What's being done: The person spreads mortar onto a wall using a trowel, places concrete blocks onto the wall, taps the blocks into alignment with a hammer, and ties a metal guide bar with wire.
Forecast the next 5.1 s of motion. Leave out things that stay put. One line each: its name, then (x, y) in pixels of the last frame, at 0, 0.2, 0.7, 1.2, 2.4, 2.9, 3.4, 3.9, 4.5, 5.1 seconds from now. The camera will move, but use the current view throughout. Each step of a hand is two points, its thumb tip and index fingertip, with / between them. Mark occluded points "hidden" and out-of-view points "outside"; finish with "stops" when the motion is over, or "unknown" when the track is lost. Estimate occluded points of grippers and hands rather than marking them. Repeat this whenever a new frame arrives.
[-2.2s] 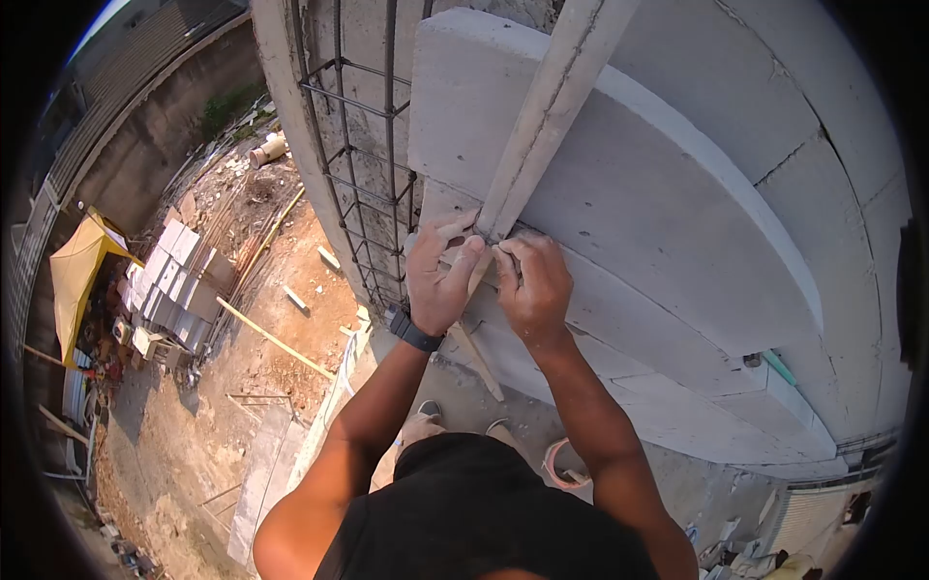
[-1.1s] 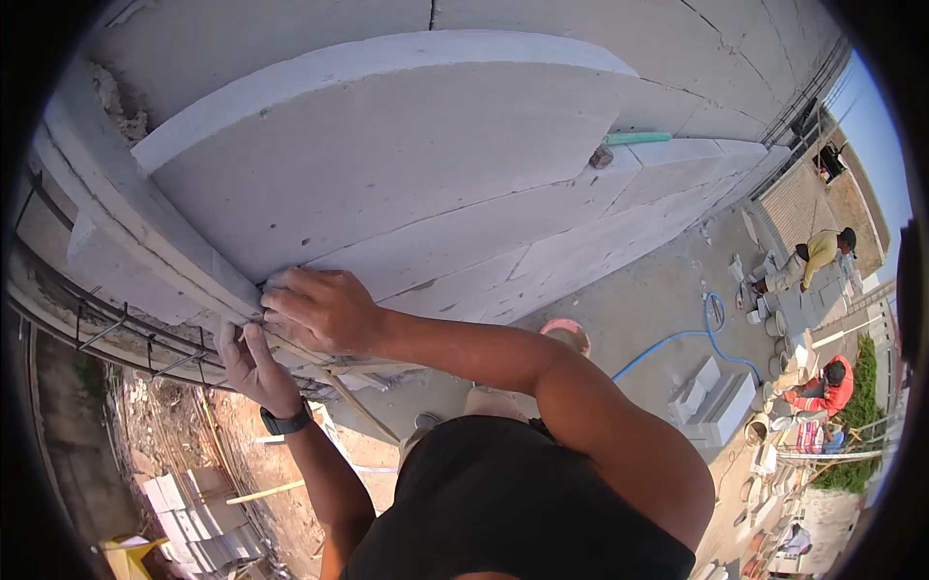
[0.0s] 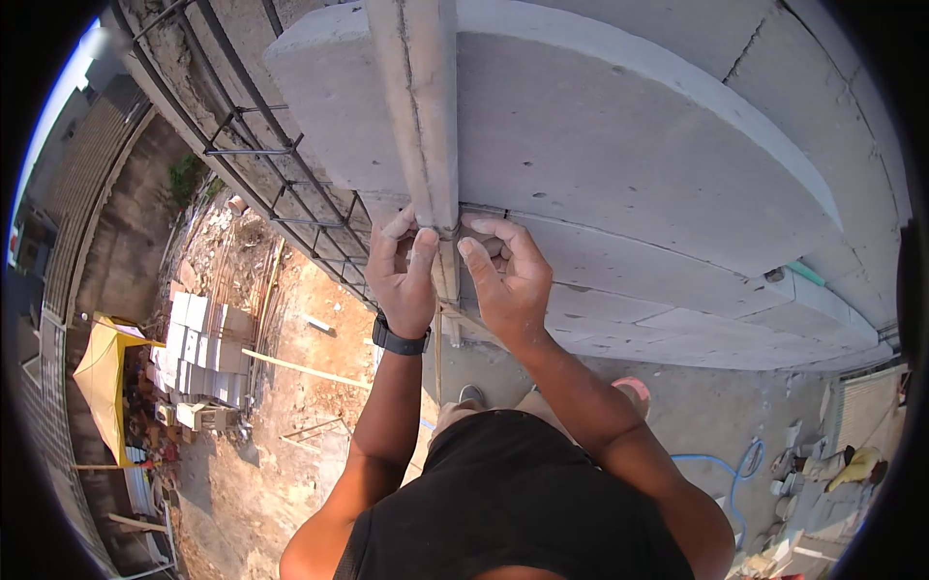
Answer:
left hand: (430, 234)/(416, 208) (431, 237)/(415, 209) (426, 233)/(417, 208) (436, 237)/(418, 209) (453, 236)/(428, 208) (448, 235)/(421, 210) (439, 231)/(421, 210) (382, 210)/(394, 198) (371, 193)/(386, 183) (399, 186)/(400, 185)
right hand: (467, 245)/(476, 225) (466, 242)/(475, 221) (478, 231)/(484, 218) (476, 239)/(485, 220) (494, 238)/(487, 235) (486, 249)/(468, 240) (483, 252)/(476, 243) (369, 333)/(345, 285) (465, 231)/(463, 230) (464, 227)/(464, 236)

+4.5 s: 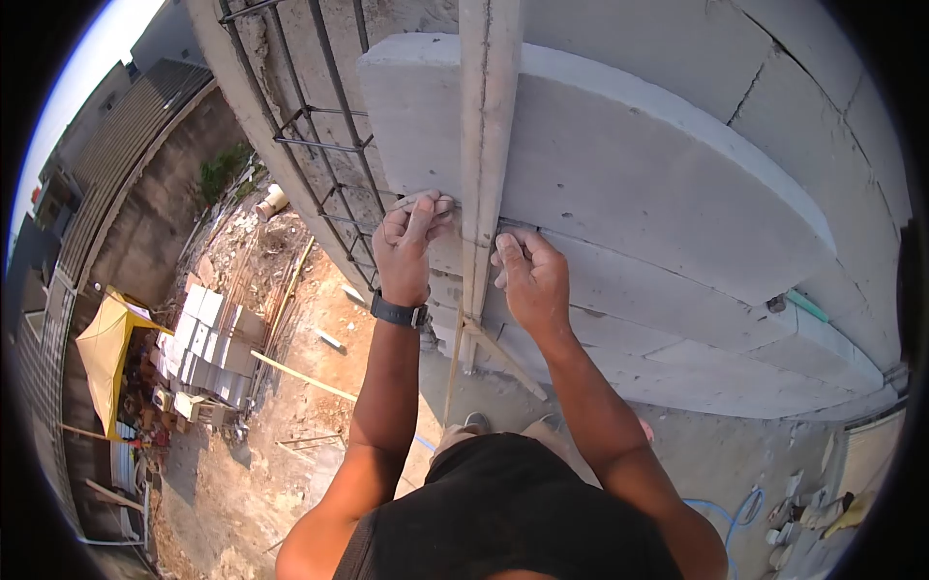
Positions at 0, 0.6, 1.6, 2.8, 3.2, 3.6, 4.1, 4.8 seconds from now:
thin metal tie wire: (473, 242) (475, 236) (474, 240) (475, 244) (472, 249) (479, 252) (470, 253) (478, 215)
left hand: (422, 199)/(434, 194) (447, 196)/(447, 196) (435, 182)/(444, 183) (449, 185)/(453, 176) (450, 193)/(453, 182) (452, 199)/(449, 196) (445, 167)/(432, 168) (439, 168)/(428, 175)
right hand: (500, 242)/(498, 242) (501, 236)/(500, 245) (515, 223)/(505, 226) (519, 208)/(504, 206) (532, 225)/(520, 214) (511, 210)/(499, 205) (514, 224)/(502, 211) (531, 214)/(520, 211)

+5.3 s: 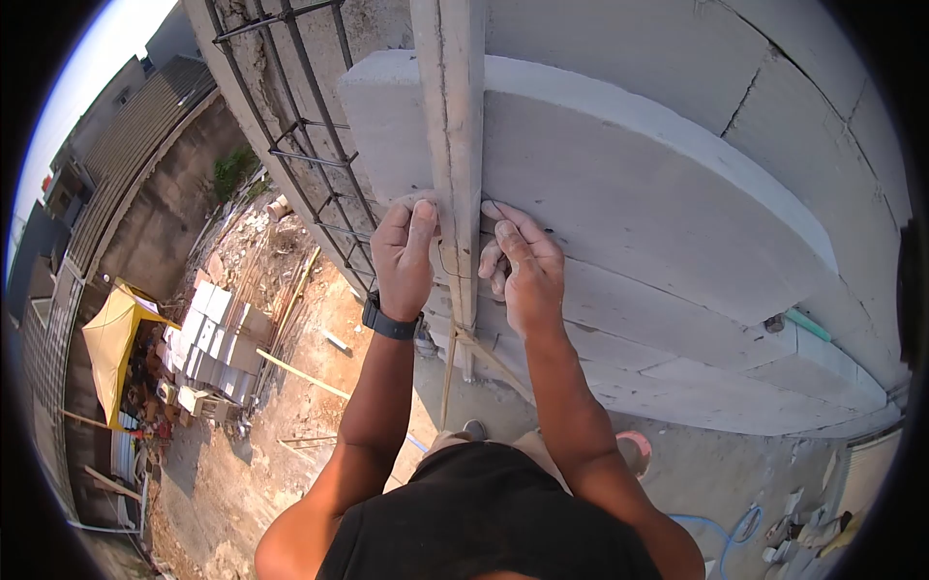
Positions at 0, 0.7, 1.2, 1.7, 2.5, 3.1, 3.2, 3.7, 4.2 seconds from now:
thin metal tie wire: (456, 273) (470, 265) (463, 299) hidden hidden hidden hidden hidden hidden
left hand: (433, 209)/(440, 202) (469, 238)/(447, 206) (463, 256)/(442, 229) (417, 237)/(425, 239) (407, 216)/(411, 223) (423, 212)/(422, 211) (422, 208)/(421, 207) (430, 200)/(426, 200) (421, 228)/(421, 227)
right hand: (506, 221)/(490, 207) (510, 214)/(483, 220) (514, 320)/(498, 305) (483, 342)/(486, 318) (665, 315)/(680, 303) (655, 311)/(665, 303) (655, 310)/(667, 302) (651, 301)/(665, 298) (642, 301)/(657, 296)

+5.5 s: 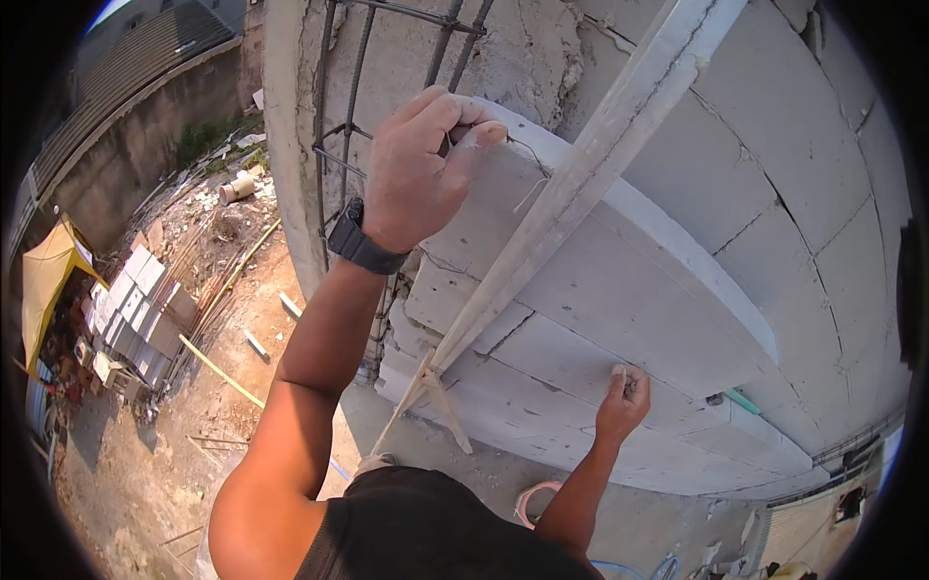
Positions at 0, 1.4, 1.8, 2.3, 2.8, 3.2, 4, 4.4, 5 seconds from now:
thin metal tie wire: (531, 157) (527, 138) (516, 125) (494, 147) (463, 283) (503, 262) (491, 259) (494, 265) (556, 272)
left hand: (492, 132)/(485, 126) (501, 108)/(495, 115) (494, 112)/(480, 112) (474, 149)/(467, 151) (478, 208)/(475, 214) (481, 218)/(498, 219) (533, 177)/(536, 192) (525, 174)/(538, 188) (544, 201)/(545, 200)
right hand: (620, 369)/(620, 373) (608, 243)/(634, 219) (612, 240)/(632, 222) (610, 242)/(634, 218) (485, 342)/(537, 269) (482, 331)/(515, 272) (490, 318)/(490, 293) (499, 322)/(500, 295) (577, 347)/(577, 328)

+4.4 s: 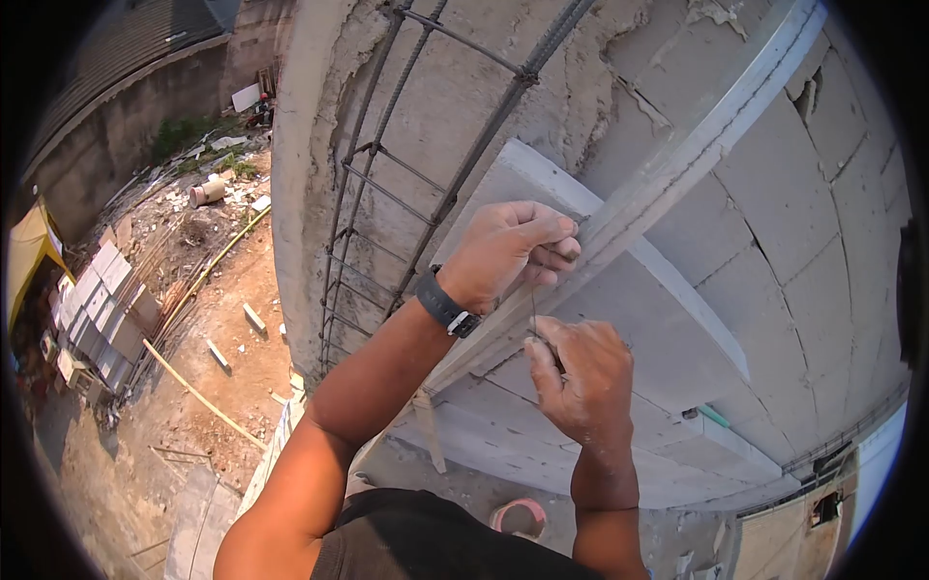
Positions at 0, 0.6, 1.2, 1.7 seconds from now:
thin metal tie wire: (533, 297) (587, 305) (623, 294) (625, 252)
left hand: (565, 218)/(568, 230) (580, 244)/(576, 242) (587, 261)/(575, 235) (593, 253)/(572, 231)
right hand: (536, 347)/(543, 324) (600, 367)/(606, 352) (659, 340)/(662, 333) (665, 256)/(668, 259)

